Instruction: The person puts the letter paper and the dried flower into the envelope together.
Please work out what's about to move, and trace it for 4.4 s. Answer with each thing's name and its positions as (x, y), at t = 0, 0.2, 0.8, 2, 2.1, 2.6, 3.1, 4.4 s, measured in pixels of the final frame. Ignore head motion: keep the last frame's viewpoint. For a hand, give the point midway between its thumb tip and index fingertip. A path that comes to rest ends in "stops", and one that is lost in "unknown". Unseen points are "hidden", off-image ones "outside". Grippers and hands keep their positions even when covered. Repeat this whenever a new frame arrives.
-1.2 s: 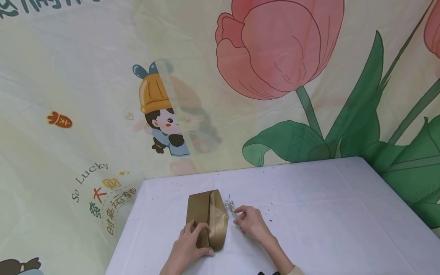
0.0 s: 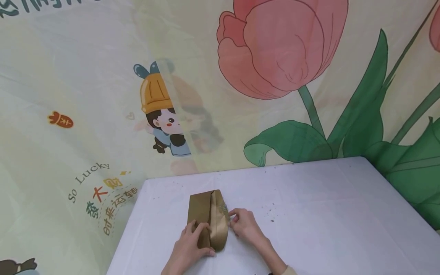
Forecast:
small dried flower sprig: (225, 212) (223, 212) (220, 212) (215, 211) (214, 211) (211, 213) hidden hidden
right hand: (227, 222) (226, 222) (224, 223) (219, 223) (218, 223) (214, 224) (212, 224) (209, 225)

